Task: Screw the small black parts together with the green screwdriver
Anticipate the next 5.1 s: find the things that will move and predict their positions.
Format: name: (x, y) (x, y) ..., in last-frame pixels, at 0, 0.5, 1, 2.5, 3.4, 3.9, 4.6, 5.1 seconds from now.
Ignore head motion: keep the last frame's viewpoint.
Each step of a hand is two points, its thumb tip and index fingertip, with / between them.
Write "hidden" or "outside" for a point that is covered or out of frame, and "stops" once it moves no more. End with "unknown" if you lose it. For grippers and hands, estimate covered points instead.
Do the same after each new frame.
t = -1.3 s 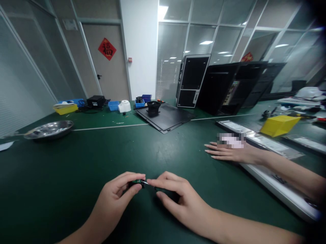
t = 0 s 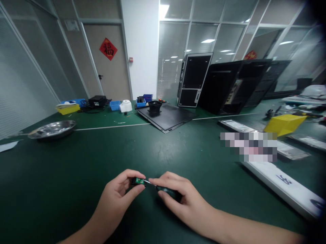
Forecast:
green-handled screwdriver: (162, 190) (163, 190) (164, 188) (165, 186) (164, 196) (165, 198) (163, 188) (163, 191)
small black plastic housing: (138, 182) (139, 183) (140, 187) (148, 191) (152, 197) (152, 197) (142, 182) (139, 183)
small green circuit board: (139, 182) (139, 183) (142, 185) (156, 189) (155, 197) (155, 199) (141, 182) (141, 183)
left hand: (143, 183)/(144, 179) (144, 186)/(147, 180) (145, 187)/(148, 186) (151, 200)/(152, 183) (158, 209)/(156, 191) (155, 197)/(155, 194) (145, 185)/(150, 176) (144, 184)/(148, 180)
right hand: (160, 192)/(147, 181) (161, 192)/(147, 183) (160, 189)/(148, 180) (160, 194)/(160, 184) (159, 203)/(156, 191) (157, 205)/(155, 192) (161, 192)/(149, 181) (161, 194)/(148, 184)

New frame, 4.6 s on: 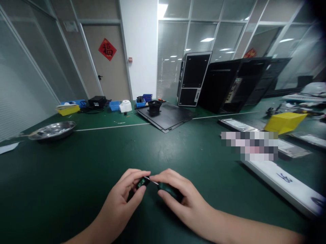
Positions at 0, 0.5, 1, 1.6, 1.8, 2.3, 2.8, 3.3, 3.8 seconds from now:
green-handled screwdriver: (164, 188) (164, 191) (164, 191) (163, 190) (164, 189) (163, 189) (163, 189) (164, 187) (164, 181)
small black plastic housing: (143, 182) (140, 182) (141, 184) (144, 175) (146, 177) (141, 176) (138, 180) (140, 181) (151, 206)
left hand: (145, 185)/(150, 176) (144, 184)/(148, 180) (146, 186)/(149, 181) (140, 173)/(146, 171) (142, 178)/(144, 169) (143, 179)/(142, 170) (144, 183)/(143, 175) (143, 179)/(145, 176) (150, 200)/(160, 197)
right hand: (161, 191)/(149, 181) (161, 193)/(148, 184) (161, 194)/(147, 185) (160, 193)/(147, 183) (161, 193)/(148, 181) (160, 192)/(147, 181) (160, 192)/(148, 182) (160, 189)/(148, 180) (161, 184)/(154, 175)

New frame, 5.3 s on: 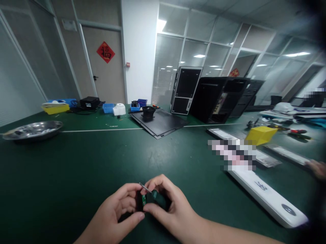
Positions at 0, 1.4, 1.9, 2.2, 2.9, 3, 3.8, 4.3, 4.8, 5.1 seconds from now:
green-handled screwdriver: (155, 195) (152, 203) (152, 193) (152, 194) (151, 198) (151, 198) (151, 197) (152, 199) (151, 196) (152, 196)
small black plastic housing: (140, 201) (140, 203) (134, 194) (131, 189) (127, 191) (126, 192) (126, 188) (129, 192) (124, 183) (126, 183)
small green circuit board: (144, 200) hidden (133, 196) (129, 191) (127, 191) (126, 192) (127, 188) stops
left hand: (143, 211)/(145, 190) (145, 203)/(146, 197) (139, 198)/(142, 181) (133, 194)/(135, 178) (132, 192)/(137, 187) (133, 193)/(138, 187) (131, 190)/(137, 184) (133, 192)/(138, 187) (129, 184)/(129, 180) (131, 185)/(129, 180)
right hand: (147, 206)/(148, 194) (143, 215)/(146, 203) (149, 197)/(145, 188) (147, 198)/(137, 187) (147, 203)/(136, 192) (147, 203)/(136, 192) (148, 202)/(136, 190) (149, 205)/(137, 194) (148, 202)/(137, 189) (148, 201)/(137, 188)

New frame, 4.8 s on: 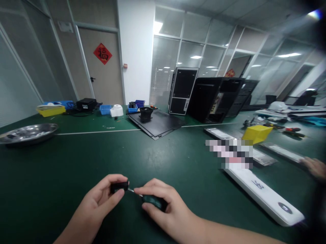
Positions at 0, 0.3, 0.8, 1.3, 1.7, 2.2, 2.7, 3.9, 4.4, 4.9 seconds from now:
green-handled screwdriver: (147, 199) (148, 198) (148, 199) (148, 199) (148, 200) (149, 196) (172, 176) (149, 200) (158, 197) (156, 200)
small black plastic housing: (120, 186) (122, 187) (126, 191) (125, 190) (126, 193) (131, 204) (134, 220) (128, 193) (135, 202) (136, 208)
small green circuit board: (125, 194) (125, 193) (124, 192) (125, 190) (125, 193) hidden hidden (142, 208) (142, 203) (141, 207)
left hand: (125, 187)/(126, 183) (127, 188)/(125, 183) (127, 193)/(136, 183) (125, 192)/(134, 183) (128, 194)/(134, 188) (130, 197)/(140, 199) (134, 211)/(146, 214) (133, 200)/(131, 183) (139, 210)/(137, 191) (140, 219)/(142, 197)
right hand: (145, 205)/(133, 192) (145, 205)/(133, 191) (144, 205)/(132, 193) (145, 205)/(133, 193) (146, 206)/(133, 194) (146, 201)/(136, 188) (167, 163)/(168, 166) (145, 217)/(144, 202) (145, 208)/(154, 198) (144, 215)/(149, 205)

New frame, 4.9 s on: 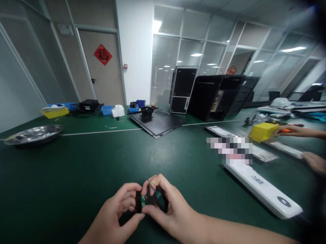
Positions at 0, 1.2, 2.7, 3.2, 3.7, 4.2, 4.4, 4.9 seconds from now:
green-handled screwdriver: (157, 194) (157, 190) (149, 195) stops
small black plastic housing: (139, 202) (132, 187) (130, 185) (129, 185) (130, 188) stops
small green circuit board: (143, 201) (132, 190) (129, 187) stops
left hand: (143, 212)/(144, 192) (136, 194)/(137, 184) (131, 190)/(135, 182) (131, 189)/(134, 181) (132, 189)/(138, 185) (132, 190)/(138, 186) (132, 191)/(138, 186) (132, 190)/(138, 184)
right hand: (146, 208)/(150, 198) (149, 194)/(149, 191) (146, 201)/(136, 188) (149, 198)/(138, 190) (150, 198)/(138, 190) (149, 198)/(138, 191) (147, 198)/(138, 190) (148, 197)/(140, 188)

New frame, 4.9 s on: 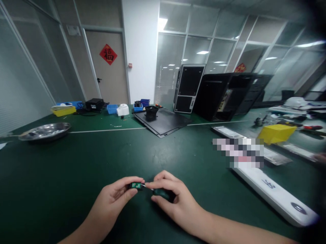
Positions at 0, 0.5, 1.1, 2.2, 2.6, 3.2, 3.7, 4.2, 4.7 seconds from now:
green-handled screwdriver: (158, 192) (160, 207) (158, 195) (158, 198) (159, 202) (158, 199) (159, 198) (160, 198) (162, 193)
small black plastic housing: (136, 186) (139, 185) (140, 189) (138, 195) (144, 195) (137, 189) (134, 192) (137, 194) (138, 190)
small green circuit board: (136, 185) (137, 189) (138, 191) (139, 195) (142, 197) (139, 194) (136, 191) (138, 194) (136, 187)
left hand: (138, 187)/(143, 181) (138, 186)/(140, 182) (139, 187)/(141, 185) (140, 191)/(142, 191) (142, 192)/(146, 186) (140, 195)/(142, 181) (140, 195)/(141, 188) (142, 197)/(145, 191) (140, 190)/(143, 189)
right hand: (154, 195)/(146, 186) (152, 209)/(145, 214) (152, 193)/(146, 200) (152, 197)/(144, 202) (151, 204)/(143, 208) (152, 200)/(140, 198) (154, 199)/(147, 204) (155, 197)/(146, 203) (155, 193)/(146, 196)

